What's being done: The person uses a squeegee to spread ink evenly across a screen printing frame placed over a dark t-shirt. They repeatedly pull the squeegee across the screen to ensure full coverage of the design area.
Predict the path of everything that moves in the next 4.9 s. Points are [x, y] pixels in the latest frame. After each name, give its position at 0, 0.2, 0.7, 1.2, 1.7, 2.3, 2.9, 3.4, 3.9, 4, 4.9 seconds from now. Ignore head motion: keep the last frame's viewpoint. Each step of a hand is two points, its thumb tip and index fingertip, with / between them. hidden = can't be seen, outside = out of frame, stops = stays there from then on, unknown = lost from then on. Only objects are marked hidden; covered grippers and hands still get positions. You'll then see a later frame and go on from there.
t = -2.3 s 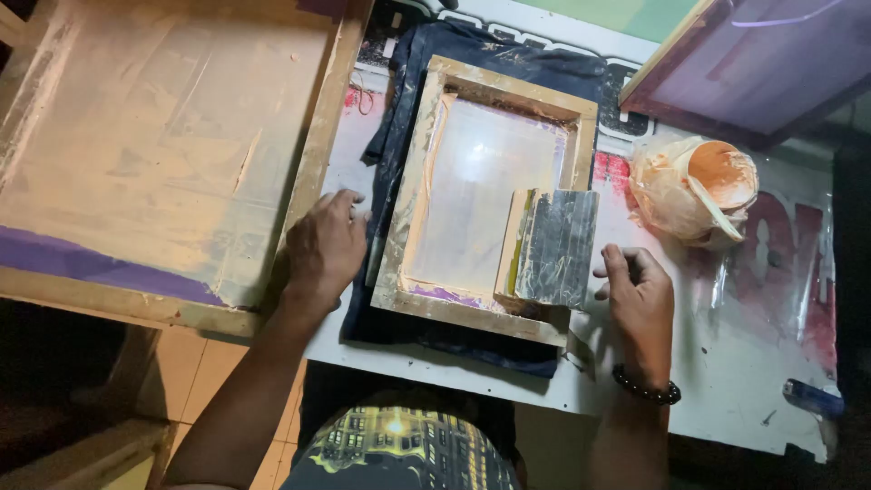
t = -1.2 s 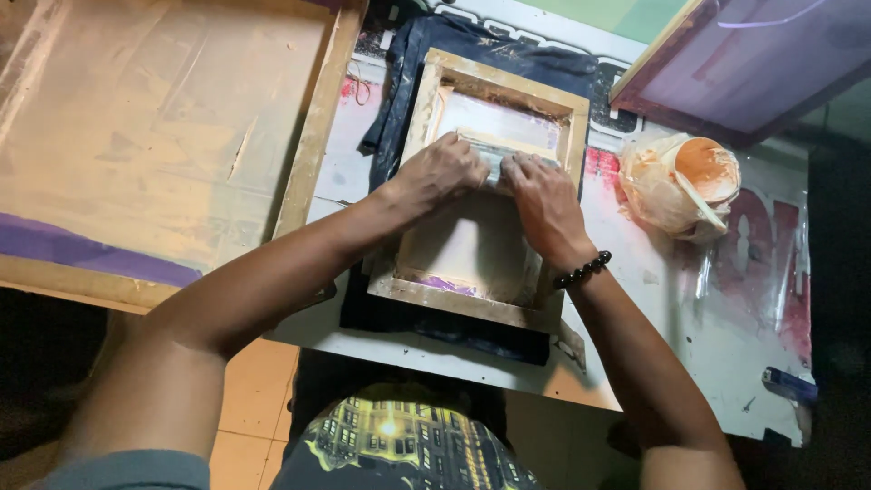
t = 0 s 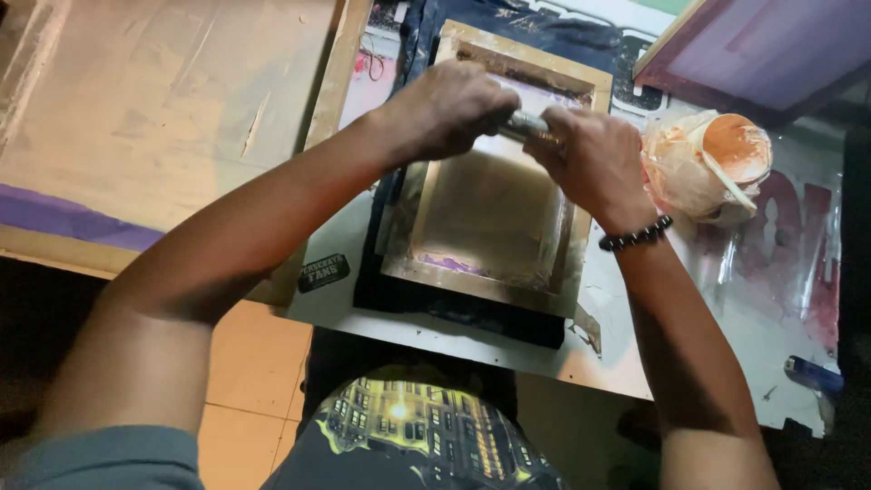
metal-handled squeegee: [524, 127] [507, 92] [503, 230] [508, 181] [531, 105] [522, 170] [539, 91] [509, 229] [514, 87] [511, 95] [527, 126]
left hand: [491, 126]/[495, 115] [467, 105]/[488, 82] [464, 222]/[469, 219] [464, 181]/[477, 183] [482, 98]/[505, 98] [483, 165]/[493, 156] [473, 74]/[504, 77] [456, 213]/[471, 216] [456, 76]/[489, 71] [455, 88]/[495, 76] [482, 107]/[505, 111]
right hand: [532, 143]/[548, 133] [517, 107]/[524, 93] [520, 242]/[523, 226] [528, 187]/[528, 187] [531, 132]/[557, 113] [536, 186]/[551, 180] [569, 112]/[569, 102] [515, 238]/[537, 235] [520, 106]/[539, 96] [517, 114]/[515, 78] [554, 144]/[546, 124]

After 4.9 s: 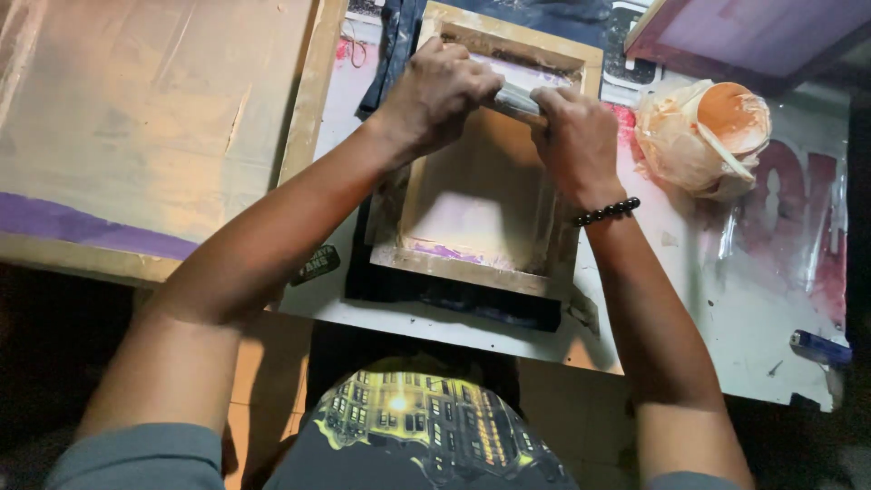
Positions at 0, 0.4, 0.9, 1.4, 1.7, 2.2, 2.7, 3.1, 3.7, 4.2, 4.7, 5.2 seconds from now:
metal-handled squeegee: [514, 103] [514, 159] [511, 130] [509, 129] [502, 65] [477, 226] [502, 114] [521, 139] [507, 165] [517, 101] [488, 173] [518, 124]
left hand: [466, 86]/[490, 88] [462, 144]/[469, 153] [458, 118]/[471, 123] [456, 117]/[472, 126] [441, 62]/[474, 46] [428, 217]/[437, 215] [472, 105]/[464, 114] [474, 123]/[475, 128] [452, 162]/[459, 155] [470, 96]/[478, 83] [439, 179]/[447, 163] [481, 102]/[476, 111]
right hand: [543, 121]/[533, 100] [549, 181]/[543, 165] [523, 145]/[548, 143] [519, 152]/[556, 152] [513, 88]/[528, 72] [498, 235]/[495, 217] [532, 136]/[525, 118] [560, 165]/[558, 157] [520, 186]/[538, 172] [528, 127]/[555, 116] [509, 196]/[520, 183] [535, 136]/[541, 126]

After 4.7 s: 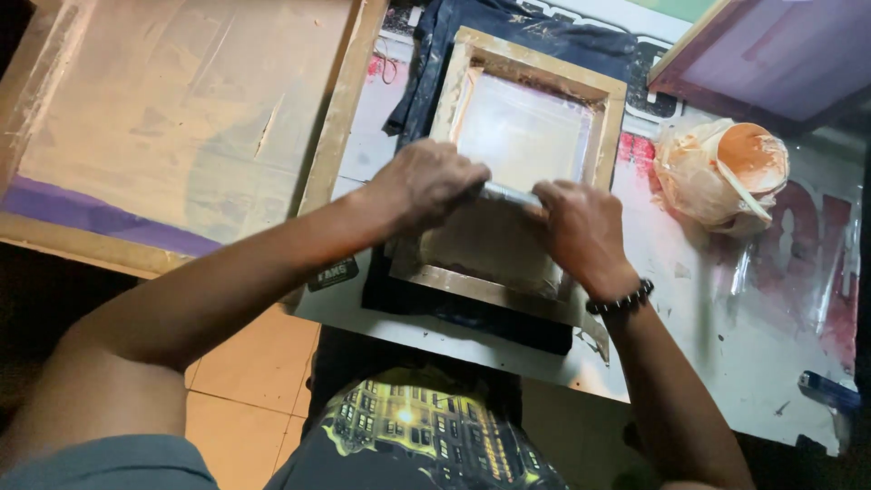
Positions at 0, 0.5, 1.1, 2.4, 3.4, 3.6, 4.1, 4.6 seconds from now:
metal-handled squeegee: [510, 196] [545, 152] [553, 112] [510, 202] [547, 131] [549, 107] [519, 257] [526, 108]
left hand: [461, 198]/[471, 183] [510, 129]/[504, 137] [500, 84]/[514, 99] [458, 207]/[463, 185] [510, 104]/[503, 119] [487, 78]/[530, 76] [464, 239]/[478, 226] [478, 97]/[492, 85]
right hand: [529, 219]/[540, 208] [560, 165]/[567, 156] [585, 148]/[594, 140] [531, 228]/[538, 212] [576, 159]/[592, 166] [572, 138]/[566, 110] [546, 284]/[561, 265] [543, 128]/[559, 123]

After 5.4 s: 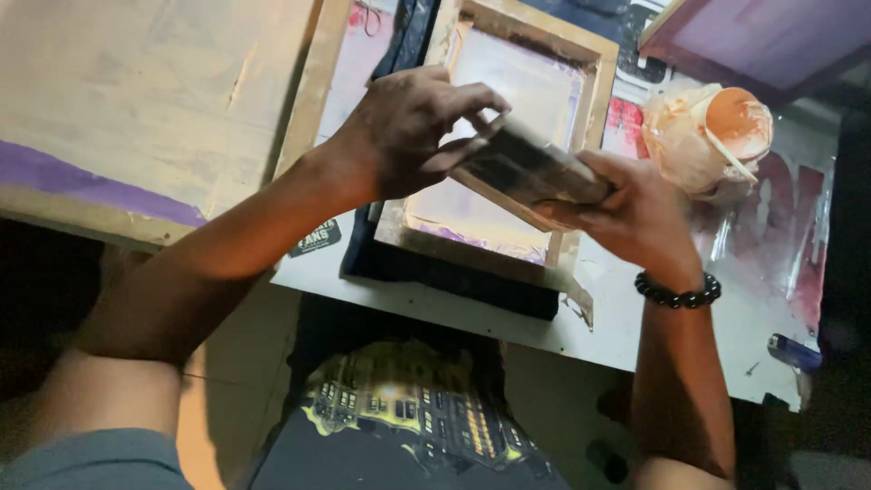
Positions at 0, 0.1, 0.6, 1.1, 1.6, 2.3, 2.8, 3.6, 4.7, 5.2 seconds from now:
metal-handled squeegee: [528, 169] [543, 154] [586, 145] [577, 162] [578, 165] [576, 178] [579, 181] [623, 177] [649, 213] [667, 215]
left hand: [484, 138]/[500, 109] [503, 117]/[516, 68] [496, 221]/[517, 198] [505, 232]/[524, 232] [501, 239]/[521, 236] [479, 193]/[531, 179] [470, 173]/[525, 149] [462, 105]/[510, 80] [535, 127]/[570, 86] [442, 139]/[499, 143]
right hand: [551, 219]/[555, 171] [566, 186]/[561, 152] [610, 157]/[606, 162] [601, 173]/[612, 186] [602, 178]/[608, 185] [599, 187]/[605, 188] [602, 188]/[608, 183] [637, 184]/[642, 185] [680, 234]/[667, 207] [694, 238]/[683, 211]

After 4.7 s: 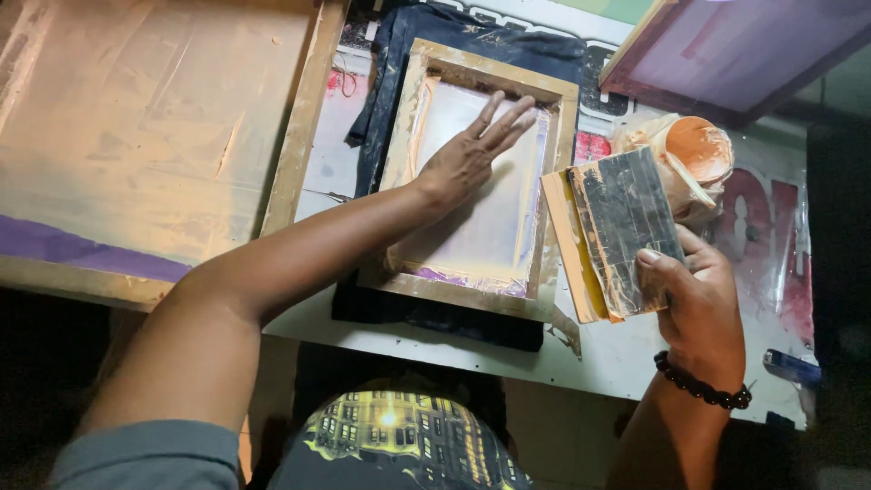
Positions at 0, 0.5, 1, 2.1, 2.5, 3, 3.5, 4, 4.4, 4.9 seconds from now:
metal-handled squeegee: [615, 235] [633, 236] [628, 232] [621, 245] [616, 241] [601, 231] [593, 227] [599, 233] [592, 139] [492, 114]
left hand: [506, 160]/[534, 120] [409, 182]/[459, 183] [373, 148]/[416, 125] [368, 131]/[432, 129] [396, 159]/[420, 118] [380, 125]/[400, 113] [340, 148]/[379, 97] [356, 157]/[376, 134] [357, 97]/[396, 48] [466, 105]/[482, 103]
right hand: [645, 254]/[632, 229] [660, 257]/[649, 231] [654, 254]/[644, 232] [648, 263]/[638, 242] [643, 261]/[633, 240] [630, 250]/[624, 229] [623, 245]/[613, 224] [628, 250]/[620, 227] [594, 177]/[628, 160] [503, 125]/[504, 117]

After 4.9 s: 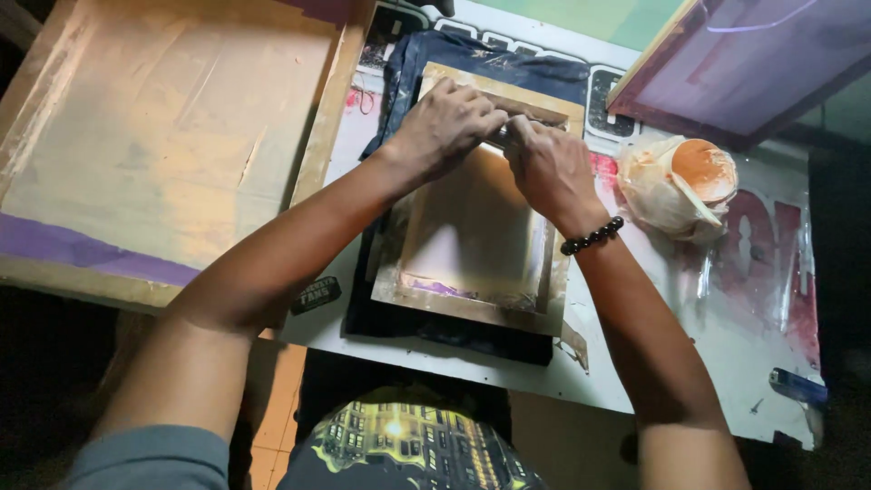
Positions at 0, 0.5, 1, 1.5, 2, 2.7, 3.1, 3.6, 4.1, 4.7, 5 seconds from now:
metal-handled squeegee: [505, 133] [501, 154] [486, 144] [497, 146] [498, 156] [492, 202] [504, 121] [498, 236] [503, 192] [500, 182] [495, 251]
left hand: [480, 124]/[495, 123] [469, 151]/[479, 152] [459, 131]/[462, 141] [481, 132]/[477, 141] [474, 144]/[477, 150] [481, 197]/[470, 202] [475, 114]/[499, 109] [457, 233]/[485, 218] [465, 188]/[482, 185] [460, 173]/[478, 172] [459, 246]/[472, 236]
right hand: [515, 144]/[517, 137] [514, 173]/[510, 158] [506, 152]/[500, 142] [500, 157]/[516, 150] [498, 173]/[515, 158] [504, 215]/[504, 207] [520, 146]/[519, 121] [524, 262]/[516, 240] [531, 212]/[519, 196] [508, 197]/[517, 194] [511, 276]/[521, 259]

